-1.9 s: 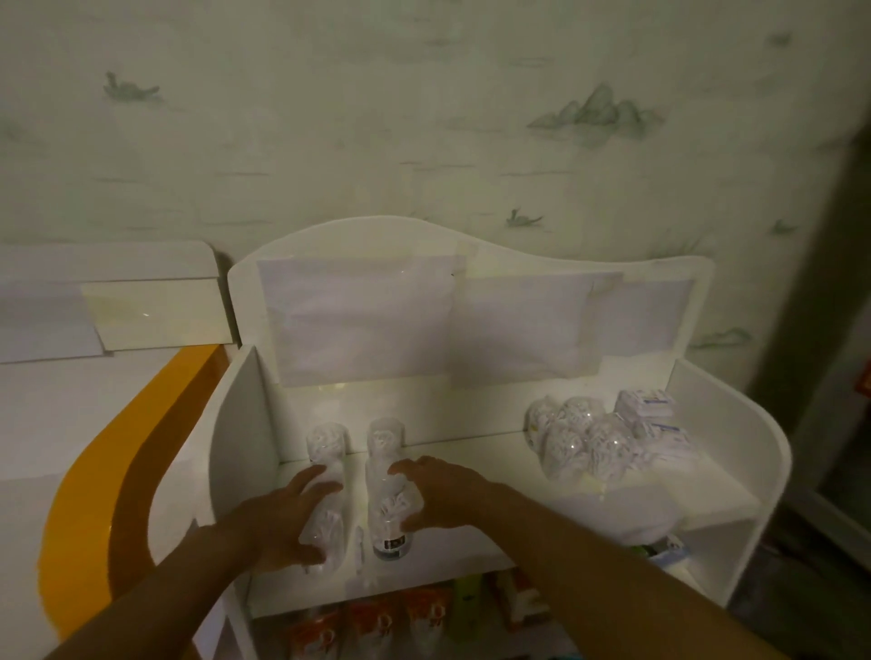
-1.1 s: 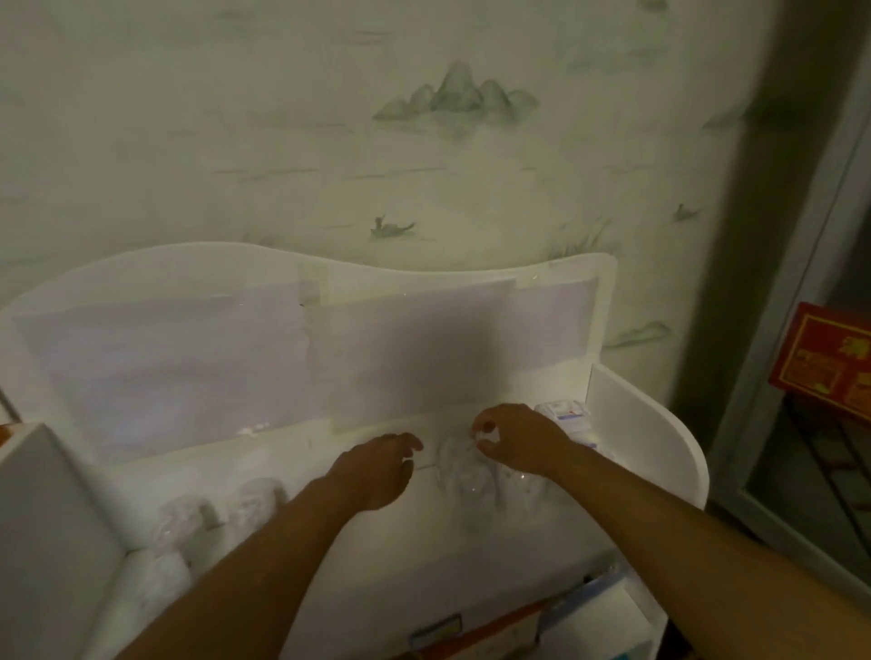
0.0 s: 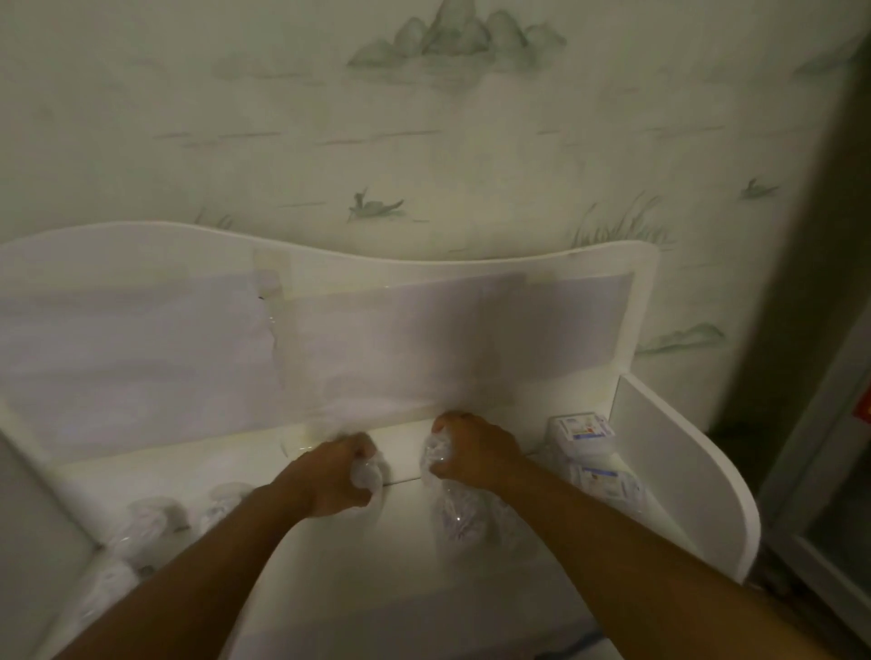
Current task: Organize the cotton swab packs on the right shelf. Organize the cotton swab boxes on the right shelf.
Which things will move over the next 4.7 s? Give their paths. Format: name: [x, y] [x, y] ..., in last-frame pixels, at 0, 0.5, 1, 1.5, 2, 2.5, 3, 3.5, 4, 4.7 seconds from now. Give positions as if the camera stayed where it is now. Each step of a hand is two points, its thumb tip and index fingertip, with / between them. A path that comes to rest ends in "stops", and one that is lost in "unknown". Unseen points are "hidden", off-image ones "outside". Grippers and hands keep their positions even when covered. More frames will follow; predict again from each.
round clear cotton swab pack: [460, 516] [460, 516] [460, 516] [467, 504] [453, 511] [362, 537] [369, 546] [365, 537] stops
round clear cotton swab pack: [510, 521] [510, 521] [510, 521] [511, 496] [509, 498] [435, 515] [450, 530] [453, 533] [453, 533] hidden
left hand: [371, 495]/[371, 458] [367, 496]/[374, 446] [394, 472]/[393, 426] [476, 542]/[481, 468] [465, 544]/[463, 472] [373, 565]/[363, 497] [382, 573]/[372, 500] [403, 498]/[395, 466] [523, 463]/[526, 442] [568, 510]/[560, 411]
right hand: [430, 467]/[434, 427] [423, 474]/[429, 438] [433, 455]/[449, 419] [506, 522]/[504, 460] [502, 530]/[496, 457] [434, 542]/[423, 474] [455, 559]/[434, 489] [468, 498]/[467, 457] [583, 463]/[580, 427] [554, 466]/[573, 404]

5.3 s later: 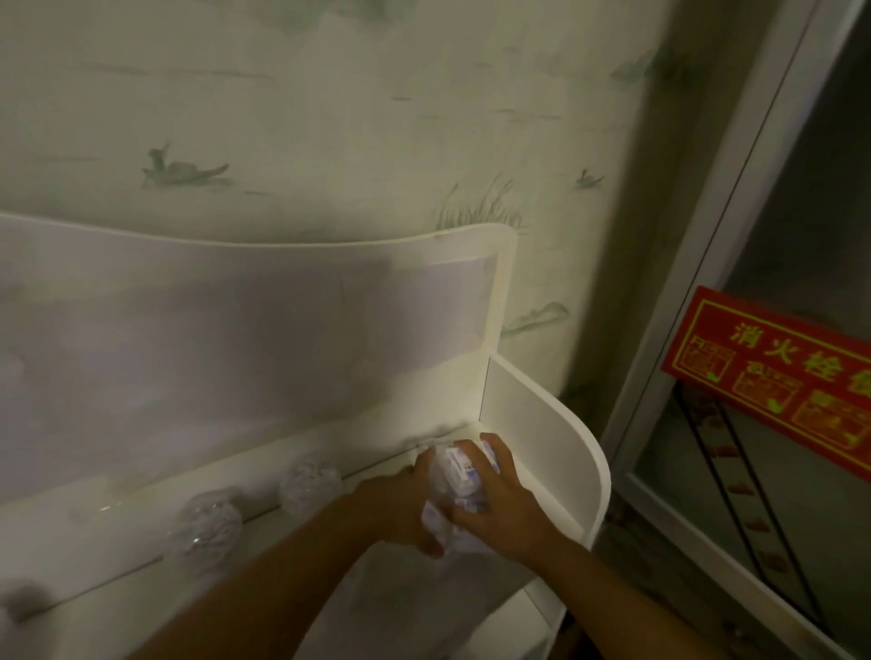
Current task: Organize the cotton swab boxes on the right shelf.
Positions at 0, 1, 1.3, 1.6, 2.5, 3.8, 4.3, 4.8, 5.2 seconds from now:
flat cotton swab box with blue label: [464, 471] [490, 433] [486, 451] [478, 440] [457, 449] [455, 439] stops
flat cotton swab box with blue label: [438, 514] [449, 458] [451, 474] [422, 472] [411, 462] [403, 461] stops
flat cotton swab box with blue label: [459, 520] [459, 520] [459, 520] [459, 520] [459, 520] [447, 533] [443, 520] [435, 503] [440, 501]
left hand: [443, 556]/[458, 500] [435, 466]/[445, 428] [437, 478]/[462, 440] [413, 488]/[418, 444] [407, 471]/[401, 435] [410, 558]/[421, 497] [415, 538]/[412, 486] [432, 529]/[404, 480] [438, 520]/[414, 478]
right hand: [522, 429]/[573, 434] [478, 469]/[476, 403] [482, 486]/[475, 425] [478, 471]/[465, 412] [453, 469]/[450, 435] [485, 497]/[474, 473] [481, 494]/[470, 459] [471, 487]/[456, 459] [474, 487]/[455, 461]

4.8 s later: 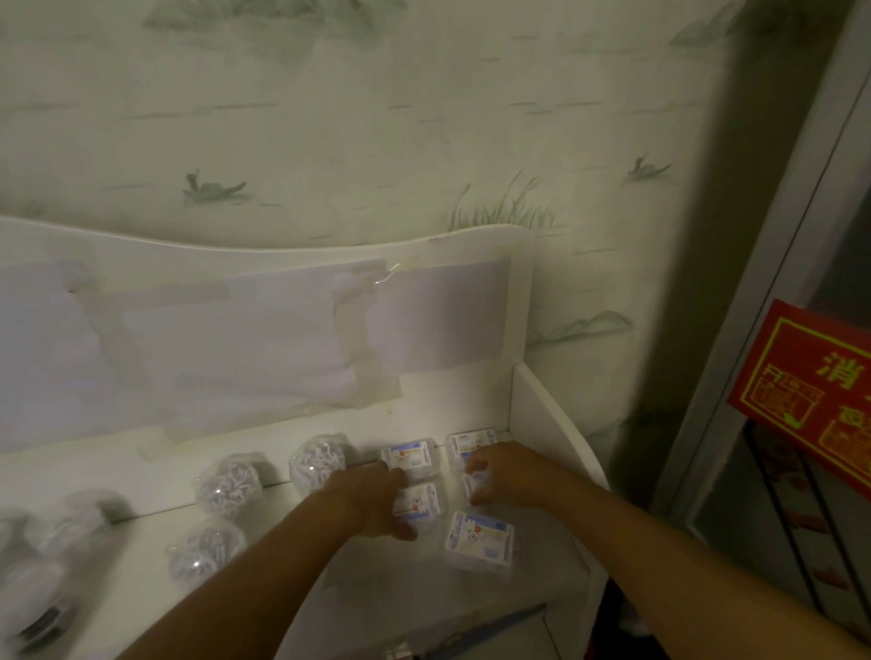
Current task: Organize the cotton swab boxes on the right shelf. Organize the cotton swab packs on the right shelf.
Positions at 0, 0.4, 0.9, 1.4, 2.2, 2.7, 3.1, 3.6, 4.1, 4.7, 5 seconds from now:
flat cotton swab box with blue label: [416, 504] [424, 503] hidden hidden [438, 496] [438, 496] [430, 498] [431, 501] [419, 499] stops
flat cotton swab box with blue label: [476, 483] [475, 487] [496, 501] [496, 501] [496, 501] [496, 501] [486, 495] [482, 491] stops
flat cotton swab box with blue label: [479, 539] [479, 539] [484, 536] [437, 528] [439, 553] [439, 545] [432, 560] stops
flat cotton swab box with blue label: hidden hidden hidden [485, 541] [505, 537] stops
left hand: [417, 529]/[407, 476] [424, 522]/[417, 476] [479, 569]/[496, 489] [446, 560]/[436, 503] [449, 582]/[446, 502] [446, 578]/[437, 492] [439, 542]/[430, 496] [437, 559]/[428, 497] [429, 544]/[427, 495] [199, 480]/[224, 427] [106, 512]/[141, 455]
right hand: [469, 497]/[466, 466] [470, 498]/[461, 468] [492, 486]/[482, 471] [472, 567]/[468, 503] [515, 560]/[485, 501] [508, 557]/[477, 496] [511, 559]/[480, 496] [505, 563]/[476, 498] [473, 540]/[465, 490] [355, 461]/[353, 403] [264, 473]/[275, 422]

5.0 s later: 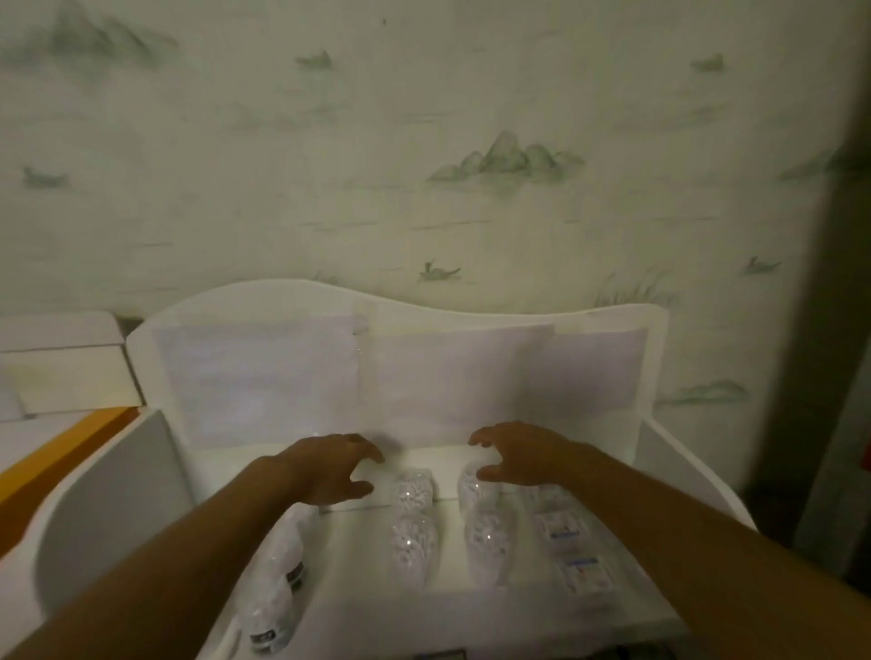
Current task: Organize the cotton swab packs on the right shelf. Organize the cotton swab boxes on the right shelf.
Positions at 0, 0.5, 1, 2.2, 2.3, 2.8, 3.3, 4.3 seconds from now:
round clear cotton swab pack: [414, 543] [414, 543] [398, 553] [397, 545] stops
left hand: [376, 483]/[385, 449] [400, 483]/[387, 467] [395, 497]/[382, 482] [465, 469]/[457, 462] [461, 472]/[460, 471] [465, 478]/[450, 482] [506, 462]/[479, 425] [550, 493]/[536, 482]
right hand: [474, 472]/[471, 438] [387, 467]/[419, 453] [404, 496]/[421, 480] [484, 477]/[506, 456] [482, 481]/[502, 464] [472, 491]/[481, 471] [518, 459]/[515, 450] [555, 496]/[563, 474]

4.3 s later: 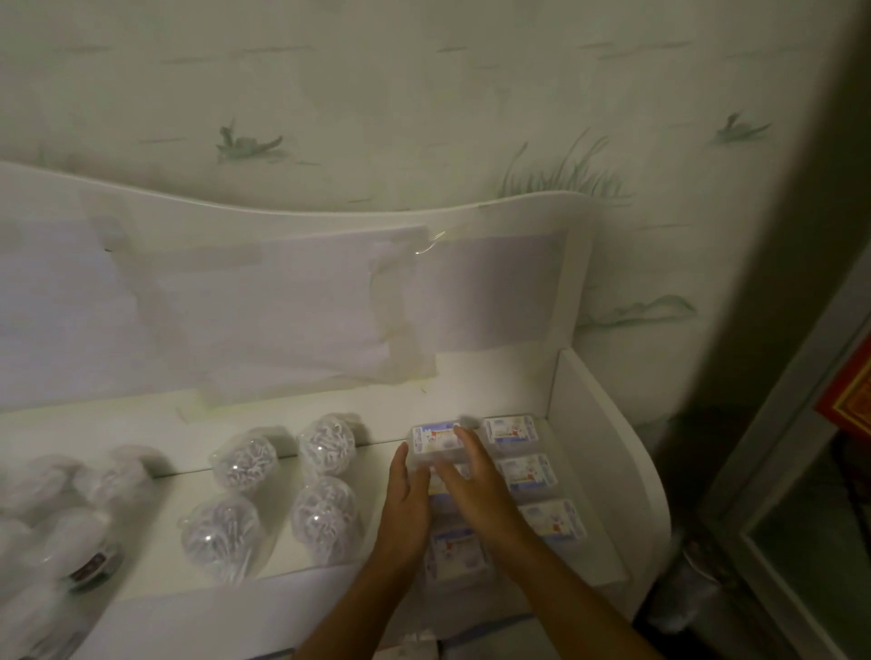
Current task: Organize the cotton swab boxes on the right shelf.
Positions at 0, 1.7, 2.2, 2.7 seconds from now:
flat cotton swab box with blue label: [457, 554] [436, 552] stops
left hand: [425, 453]/[419, 435] [516, 457]/[485, 422] [515, 468]/[487, 433] [490, 416]/[494, 396]
right hand: [436, 453]/[456, 421] [529, 460]/[529, 426] [520, 462]/[522, 431] [500, 419]/[498, 392]

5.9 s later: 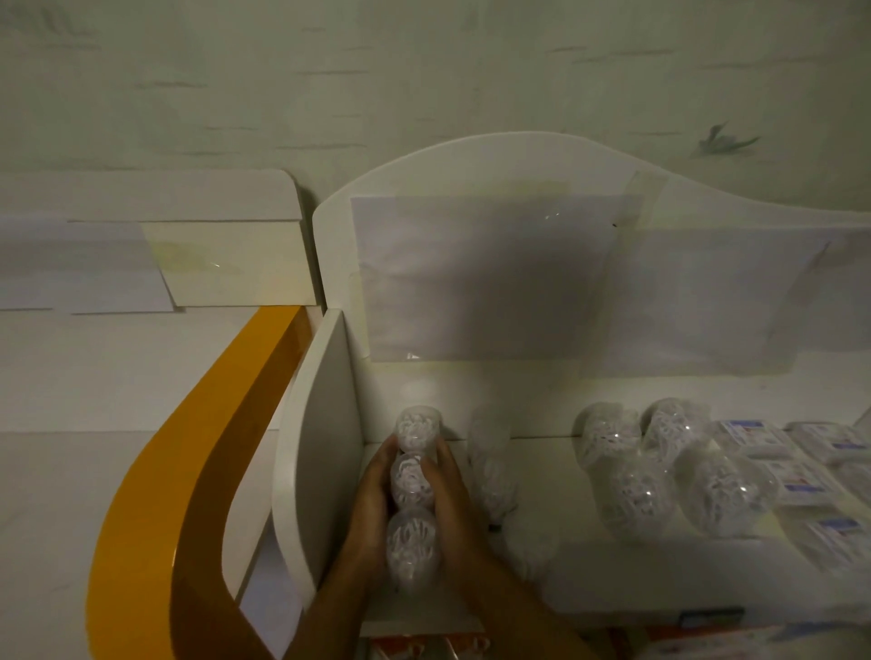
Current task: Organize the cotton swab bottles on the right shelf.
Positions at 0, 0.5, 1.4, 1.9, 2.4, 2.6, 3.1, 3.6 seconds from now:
left hand: [399, 439]/[425, 445] [391, 445]/[405, 440] [495, 438]/[478, 416] [489, 446]/[498, 449] [493, 441]/[494, 442] [488, 437]/[510, 443] [485, 440]/[486, 440] [477, 458]/[460, 434]
right hand: [422, 459]/[427, 441] [407, 457]/[418, 432] [508, 452]/[516, 422] unknown

